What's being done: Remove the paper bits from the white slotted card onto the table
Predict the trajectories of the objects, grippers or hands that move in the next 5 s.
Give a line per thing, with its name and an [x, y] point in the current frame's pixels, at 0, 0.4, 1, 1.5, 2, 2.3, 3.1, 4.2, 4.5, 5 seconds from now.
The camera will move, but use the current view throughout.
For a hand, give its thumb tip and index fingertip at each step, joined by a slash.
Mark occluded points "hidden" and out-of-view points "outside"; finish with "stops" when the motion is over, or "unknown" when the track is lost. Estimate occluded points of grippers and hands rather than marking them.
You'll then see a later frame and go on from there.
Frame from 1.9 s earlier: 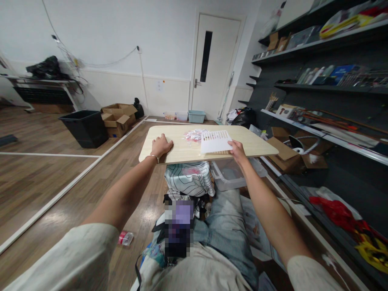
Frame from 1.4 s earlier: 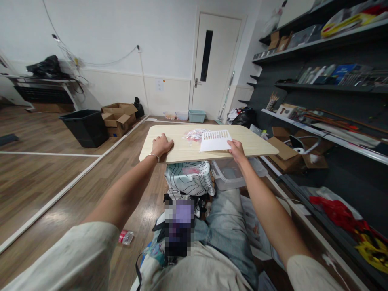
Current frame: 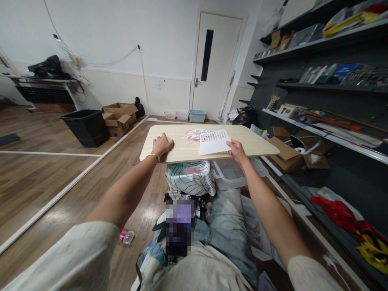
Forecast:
white slotted card: [215, 142] [215, 143] [217, 139] [216, 139] [216, 139] [216, 141] [239, 138] [231, 146] [233, 147] [233, 144]
left hand: [172, 140]/[165, 137] [172, 140]/[165, 137] [168, 139]/[166, 138] [167, 140]/[166, 138] [168, 142]/[168, 140] [168, 142]/[168, 140] [167, 141]/[168, 140] [168, 142]/[168, 140] [165, 137]/[165, 137] [179, 232]/[175, 226]
right hand: [225, 141]/[225, 143] [224, 141]/[225, 144] [227, 139]/[228, 142] [226, 139]/[226, 142] [225, 139]/[226, 143] [226, 140]/[226, 143] [248, 140]/[250, 142] [242, 144]/[244, 146] stops

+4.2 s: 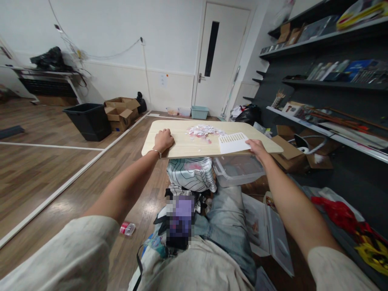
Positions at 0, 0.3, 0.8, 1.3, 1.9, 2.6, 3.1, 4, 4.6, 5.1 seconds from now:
white slotted card: [234, 143] [236, 144] [236, 141] [240, 135] [221, 135] [217, 137] [230, 136] [244, 134] [239, 136] [243, 144]
left hand: [171, 137]/[171, 135] [167, 132]/[168, 132] [180, 226]/[176, 220] [173, 194]/[169, 206] [170, 139]/[169, 139] stops
right hand: [245, 141]/[247, 144] [246, 142]/[248, 143] [247, 140]/[249, 142] [249, 136]/[251, 138] [230, 134]/[233, 136] [226, 135]/[228, 136] [237, 135]/[239, 136] [252, 135]/[254, 136] [244, 145]/[249, 146] [247, 150]/[248, 146]

